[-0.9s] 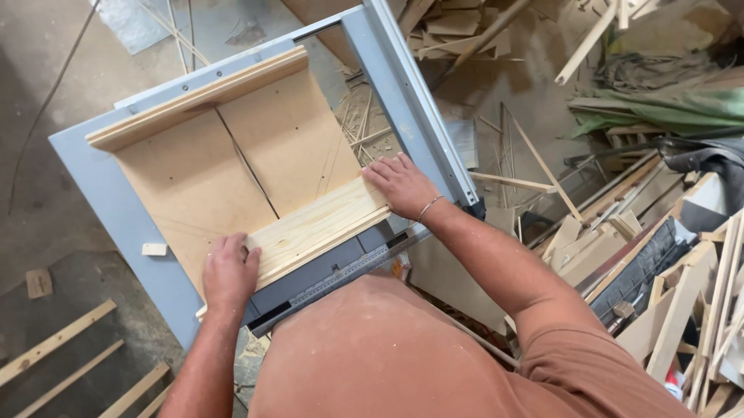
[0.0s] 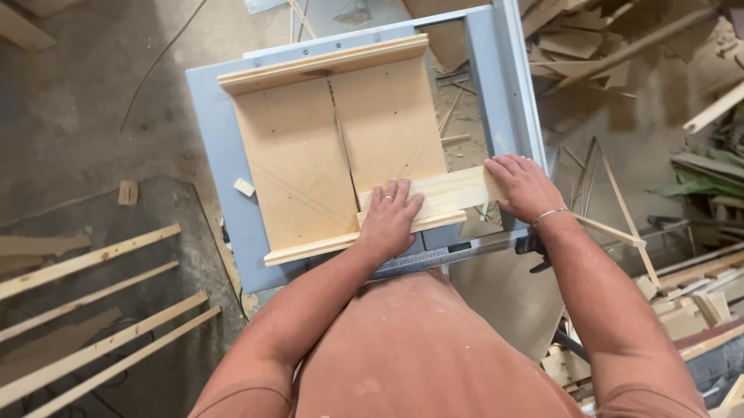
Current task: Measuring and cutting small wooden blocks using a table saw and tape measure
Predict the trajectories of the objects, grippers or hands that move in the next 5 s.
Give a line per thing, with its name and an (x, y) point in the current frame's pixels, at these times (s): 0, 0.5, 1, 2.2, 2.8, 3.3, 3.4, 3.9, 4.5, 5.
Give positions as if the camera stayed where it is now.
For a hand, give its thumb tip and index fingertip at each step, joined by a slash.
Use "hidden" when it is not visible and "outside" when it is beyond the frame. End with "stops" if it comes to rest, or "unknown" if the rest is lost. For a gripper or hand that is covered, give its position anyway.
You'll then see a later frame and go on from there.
plywood crosscut sled: (342, 151) (342, 151) (342, 151) (342, 151) (342, 151) (342, 151) (342, 151) (341, 147) (334, 113) (335, 114)
pair of pale wooden slats: (432, 195) (438, 190) (439, 192) (439, 190) (439, 191) (440, 192) (440, 193) (440, 190) (434, 160) (434, 159)
left hand: (411, 235)/(419, 198) (410, 236)/(423, 202) (409, 232)/(423, 200) (410, 232)/(423, 202) (410, 234)/(423, 201) (410, 232)/(421, 201) (410, 232)/(422, 200) (410, 224)/(422, 196) (405, 197)/(417, 167) (407, 194)/(417, 167)
right hand: (499, 199)/(484, 163) (519, 190)/(526, 154) (533, 178)/(522, 174) (533, 179)/(526, 177) (531, 183)/(524, 177) (442, 230)/(431, 180) (448, 231)/(428, 183) (467, 203)/(451, 166) (464, 173)/(446, 137) (458, 176)/(446, 136)

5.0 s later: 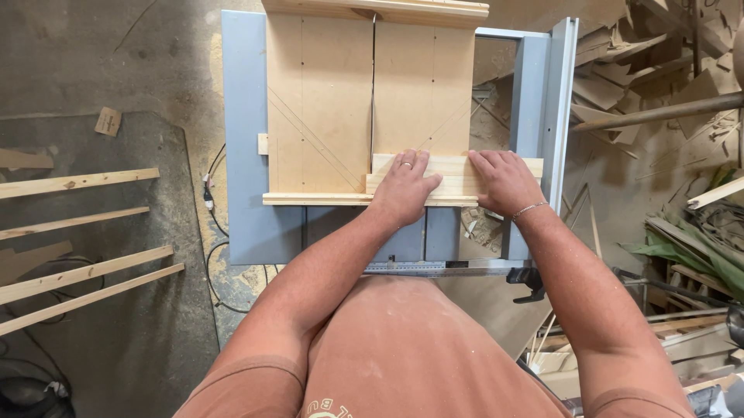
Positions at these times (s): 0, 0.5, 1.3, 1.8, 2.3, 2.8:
plywood crosscut sled: (372, 104) (372, 104) (372, 87) (373, 71) (372, 49) (371, 54)
pair of pale wooden slats: (456, 175) (456, 176) (457, 161) (458, 147) (459, 128) (458, 129)
left hand: (421, 203)/(439, 180) (421, 200)/(438, 181) (423, 190)/(439, 164) (423, 174)/(439, 150) (423, 154)/(439, 131) (419, 148)/(437, 135)
right hand: (474, 197)/(472, 155) (474, 197)/(471, 156) (477, 181)/(473, 139) (479, 167)/(473, 126) (482, 149)/(473, 106) (478, 149)/(471, 109)

